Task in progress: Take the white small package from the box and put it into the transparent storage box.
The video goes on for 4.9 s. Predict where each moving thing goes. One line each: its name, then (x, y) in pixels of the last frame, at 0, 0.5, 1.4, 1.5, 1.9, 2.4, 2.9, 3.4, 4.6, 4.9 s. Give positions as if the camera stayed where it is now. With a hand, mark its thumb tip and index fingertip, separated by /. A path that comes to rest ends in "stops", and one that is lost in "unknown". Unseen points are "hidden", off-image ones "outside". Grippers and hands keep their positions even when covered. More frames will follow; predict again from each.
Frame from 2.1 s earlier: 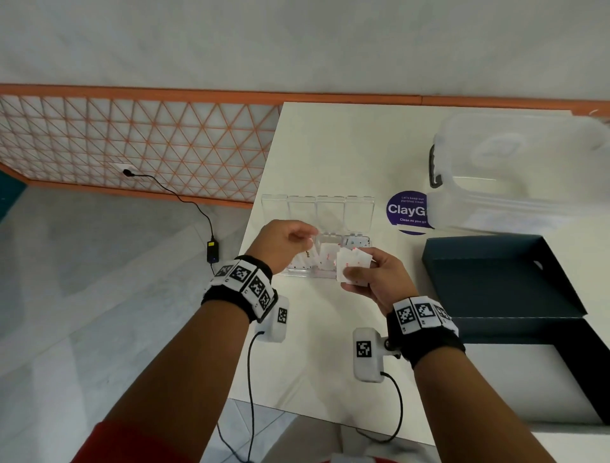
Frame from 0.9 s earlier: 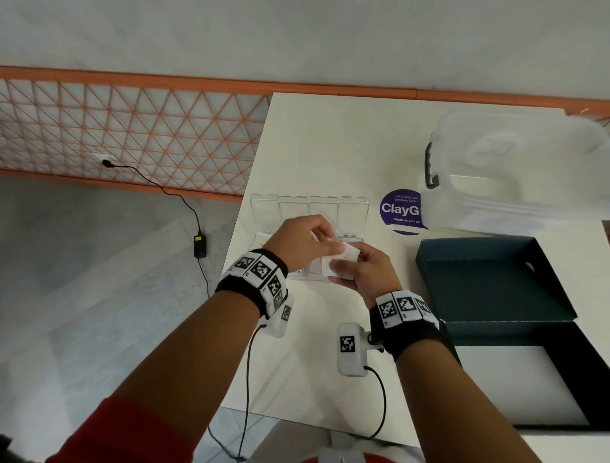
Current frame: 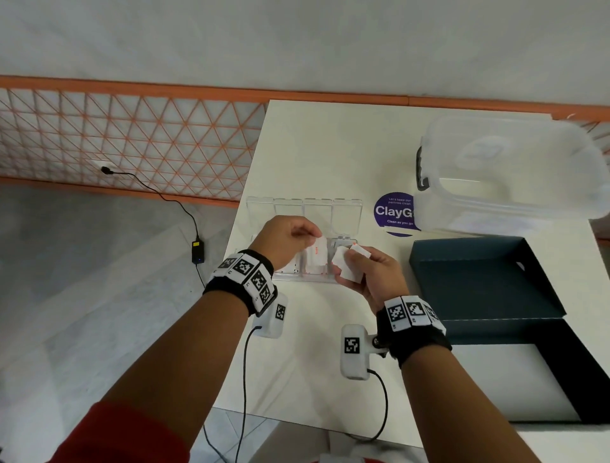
bunch of small white packets: (350, 262) (354, 262) (354, 261) (357, 260) (352, 257) (345, 256) (333, 263) (325, 258) (338, 263) (322, 251)
left hand: (311, 239)/(319, 236) (313, 246)/(316, 247) (311, 248)/(318, 244) (304, 245)/(313, 245) (301, 249)/(313, 252) (312, 255)/(323, 252) (325, 252)/(335, 241) (323, 257)/(321, 249) (323, 248)/(323, 245) (323, 255)/(315, 245)
right hand: (346, 257)/(344, 253) (361, 268)/(350, 251) (349, 257)/(346, 245) (350, 257)/(348, 245) (348, 253)/(350, 251) (349, 261)/(349, 252) (338, 259)/(335, 251) (335, 258)/(334, 252) (348, 262)/(343, 255) (335, 258)/(339, 254)

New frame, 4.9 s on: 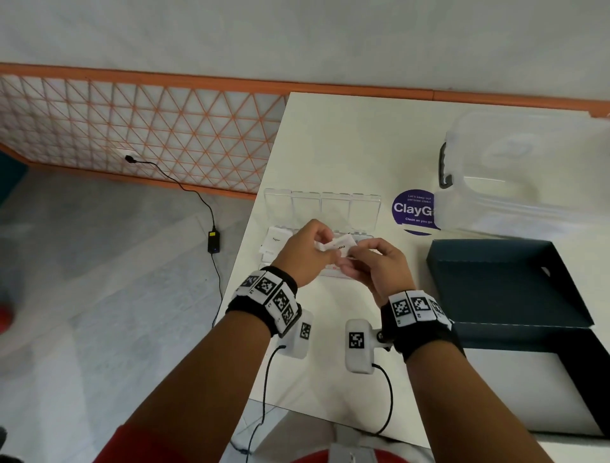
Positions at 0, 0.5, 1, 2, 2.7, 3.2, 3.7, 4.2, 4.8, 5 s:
bunch of small white packets: (338, 245) (325, 250) (307, 250) hidden (302, 248) stops
white Stevia packet: hidden (361, 242) (361, 242) (365, 251) (369, 250) (368, 252) (366, 254) (365, 254) (362, 251) (361, 250)
left hand: (338, 250)/(331, 239) (322, 241)/(316, 232) (299, 235)/(308, 235) (360, 253)/(370, 237) (364, 248)/(361, 251) (364, 245)/(362, 251) (359, 251)/(364, 243) (355, 255)/(360, 242) (261, 229)/(275, 224) (265, 242)/(265, 236)
right hand: (351, 253)/(355, 249) (335, 263)/(337, 256) (353, 270)/(352, 263) (366, 259)/(367, 252) (370, 255)/(363, 251) (370, 256)/(362, 251) (373, 252)/(366, 245) (374, 251)/(367, 247) (345, 241)/(334, 234) (318, 245)/(307, 240)

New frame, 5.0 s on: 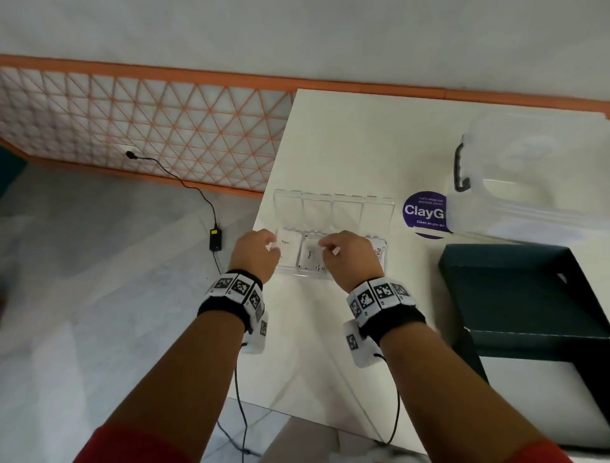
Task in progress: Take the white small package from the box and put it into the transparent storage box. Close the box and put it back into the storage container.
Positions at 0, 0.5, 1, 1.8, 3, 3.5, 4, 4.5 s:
dark green cardboard box: (529, 342) (529, 342) (529, 342) (529, 342) (516, 329) (474, 334) (468, 344) outside
left hand: (273, 244)/(273, 238) (283, 249)/(283, 234) (288, 248)/(286, 231) (433, 274)/(432, 266) (470, 308)/(478, 280) (469, 308)/(440, 272) (455, 341)/(427, 298) (555, 163)/(550, 135)
right hand: (329, 249)/(318, 243) (296, 252)/(290, 248) (297, 252)/(292, 247) (447, 272)/(438, 272) outside (575, 343)/(573, 304) (557, 339)/(540, 330) outside

